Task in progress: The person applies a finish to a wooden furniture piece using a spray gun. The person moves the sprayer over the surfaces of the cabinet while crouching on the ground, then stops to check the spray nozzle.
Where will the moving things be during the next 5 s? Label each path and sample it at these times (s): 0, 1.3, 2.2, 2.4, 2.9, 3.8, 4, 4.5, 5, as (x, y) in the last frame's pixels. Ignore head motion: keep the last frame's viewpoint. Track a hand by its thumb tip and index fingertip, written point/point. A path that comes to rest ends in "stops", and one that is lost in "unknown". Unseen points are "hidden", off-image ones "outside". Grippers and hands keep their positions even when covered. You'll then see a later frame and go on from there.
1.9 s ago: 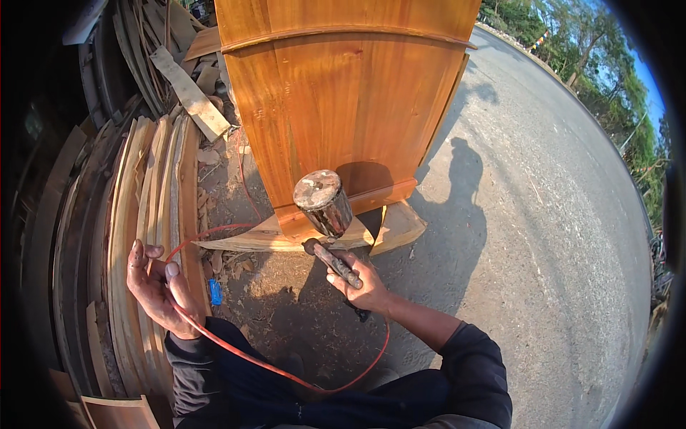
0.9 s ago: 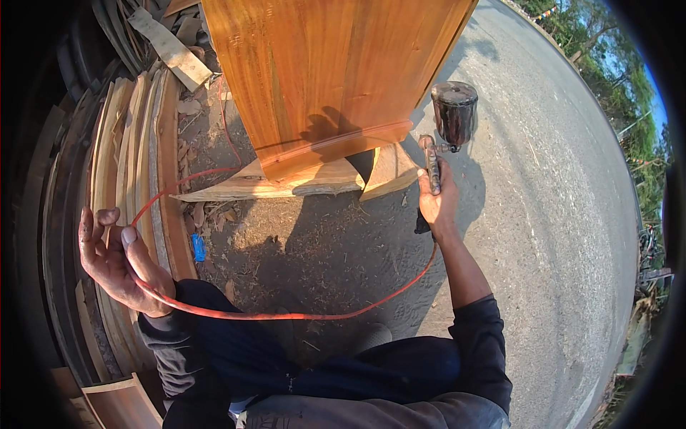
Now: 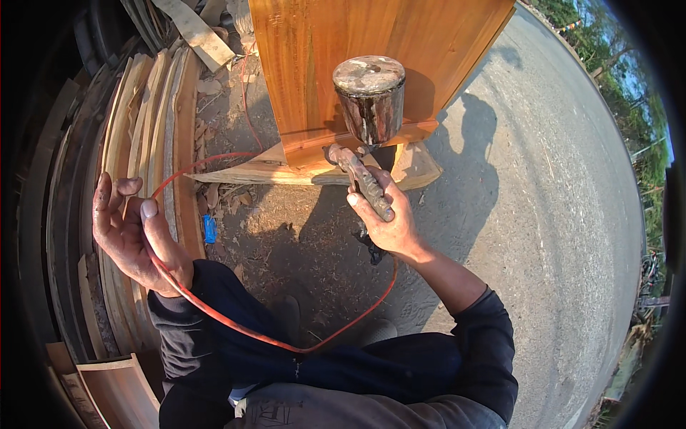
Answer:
metal spray gun with paint cup: (359, 161) (421, 142) (455, 132) (483, 130) (485, 115) (455, 101) (487, 101) (530, 99) (470, 79)
orange air hose: (295, 349) (299, 336) (293, 343) (295, 341) (298, 334) (286, 361) (290, 353) (308, 336) (292, 354)
left hand: (142, 201)/(102, 178) (139, 211)/(94, 190) (142, 212)/(96, 189) (143, 215)/(96, 191) (148, 215)/(96, 195) (158, 216)/(110, 187) (163, 212)/(107, 188) (163, 219)/(113, 189) (175, 213)/(116, 189)
right hand: (351, 198)/(355, 171) (405, 173)/(422, 149) (432, 158)/(441, 142) (465, 153)/(473, 144) (467, 141)/(481, 123) (421, 137)/(432, 114) (461, 127)/(468, 115) (509, 119)/(527, 109) (443, 117)/(460, 90)

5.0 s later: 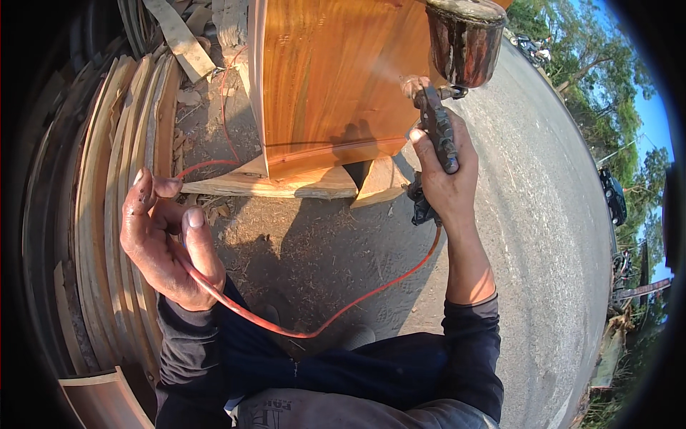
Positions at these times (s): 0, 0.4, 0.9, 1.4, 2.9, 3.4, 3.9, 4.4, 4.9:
metal spray gun with paint cup: (439, 103) (388, 96) (479, 105) (510, 103) (509, 75) (442, 69) (482, 67) (517, 69) (562, 72)
orange air hose: (305, 335) (298, 366) (326, 339) (349, 312) (335, 310) (333, 322) (330, 335) (328, 350) (392, 314)
left hand: (190, 207)/(136, 176) (195, 213)/(151, 172) (212, 207)/(161, 168) (225, 204)/(181, 165) (198, 182)/(168, 148) unknown
right hand: (416, 134)/(430, 112) (360, 133)/(362, 117) (452, 118)/(462, 100) (488, 112)/(503, 105) (483, 97)/(499, 90) (426, 78)/(443, 71) unknown

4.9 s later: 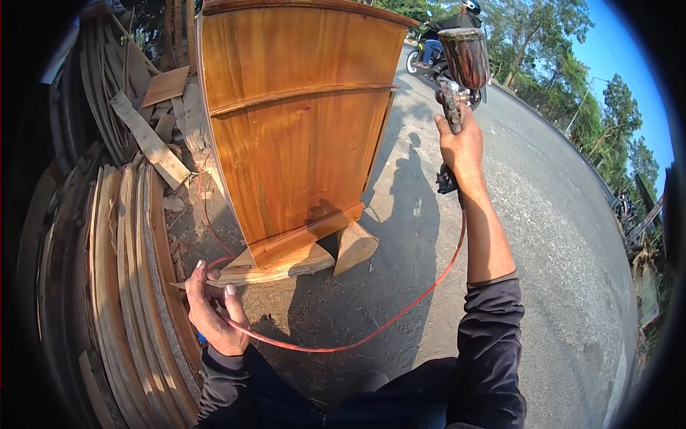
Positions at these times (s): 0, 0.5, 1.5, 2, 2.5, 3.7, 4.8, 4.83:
metal spray gun with paint cup: (453, 94) (390, 93) (424, 81) (461, 78) (388, 58) (458, 67) (354, 28) (358, 29)
orange air hose: (359, 342) (344, 367) (351, 358) (372, 342) (348, 369) (368, 335) (322, 350) (322, 346)
right hand: (437, 117)/(449, 103) (377, 117)/(380, 100) (405, 93)/(407, 92) (445, 90)/(454, 84) (374, 72)/(375, 81) (442, 76)/(450, 71) (339, 39)/(335, 47) (344, 40)/(341, 48)

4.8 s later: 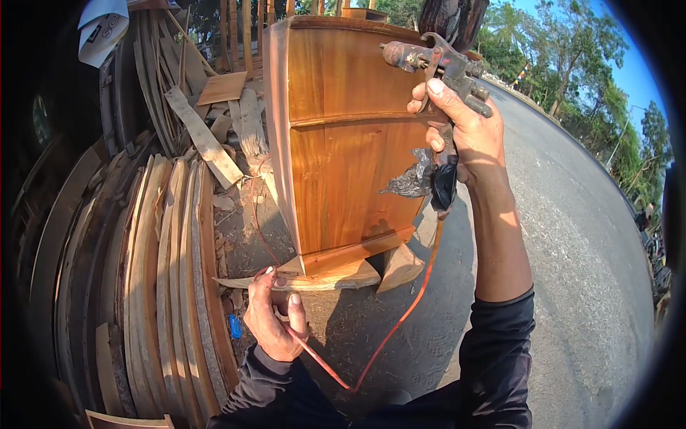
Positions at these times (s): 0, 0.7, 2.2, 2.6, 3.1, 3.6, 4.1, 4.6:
metal spray gun with paint cup: (445, 70) (517, 102) (370, 45) (407, 45) (500, 74) (522, 84) (565, 91) (602, 68)
orange air hose: (375, 356) (401, 338) (337, 347) (354, 351) (389, 352) (413, 334) (468, 294) (539, 388)
left hand: (293, 294)/(269, 268) (294, 294)/(267, 265) (286, 298)/(259, 272) (287, 298)/(255, 270) (293, 300)/(263, 270) (296, 293)/(269, 266) (318, 293)/(307, 265) (128, 317)/(136, 257)
right hand: (434, 80)/(427, 84) (499, 106)/(504, 109) (342, 68)/(354, 57) (376, 62)/(386, 57) (478, 84)/(481, 82) (504, 88)/(507, 89) (552, 95)/(555, 103) (602, 74)/(601, 87)

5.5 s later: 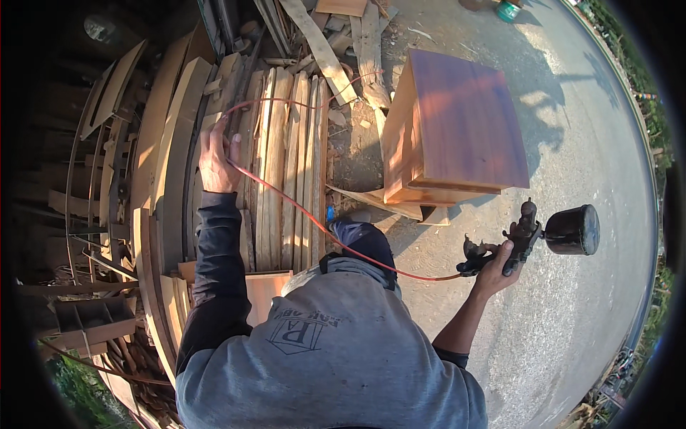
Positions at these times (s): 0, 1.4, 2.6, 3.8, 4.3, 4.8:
metal spray gun with paint cup: (533, 234) (392, 209) (342, 200) (367, 194) (368, 201) (364, 208)
orange air hose: (327, 233) (341, 141) (313, 131) (297, 140) (308, 140) (291, 138)
left hand: (234, 136)/(223, 117) (366, 81)/(373, 74) (348, 75)/(356, 67) (347, 79)/(356, 72) (343, 72)/(351, 66) (308, 73)/(314, 60)
right hand: (509, 241)/(515, 234) (382, 197)/(399, 221) (335, 189)/(344, 200) (361, 183)/(369, 192) (361, 191)/(368, 200) (357, 199)/(362, 206)

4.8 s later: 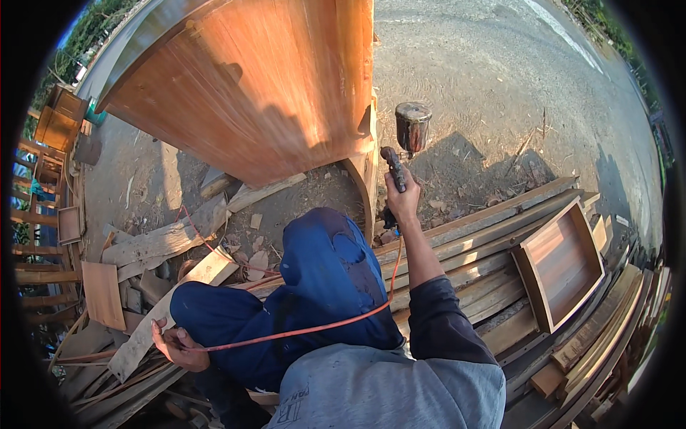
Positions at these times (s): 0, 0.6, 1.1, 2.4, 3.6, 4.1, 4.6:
metal spray gun with paint cup: (399, 159) (394, 151) (406, 134) (434, 180) (446, 188) (441, 157) (460, 93)
orange air hose: (316, 328) (320, 323) (350, 366) (376, 372) (393, 368) (373, 368) (359, 366)
left hand: (178, 329)/(151, 322) (191, 320)/(159, 313) (269, 322)/(267, 287) (447, 251)/(463, 239) (450, 268)/(469, 260) (360, 283)/(376, 266) (336, 217)/(340, 195)
right hand: (387, 175)/(395, 165) (382, 170)/(391, 159) (386, 171)/(397, 126) (423, 244)/(428, 226) (425, 257)/(433, 244) (415, 191)/(431, 162) (417, 136)/(445, 105)

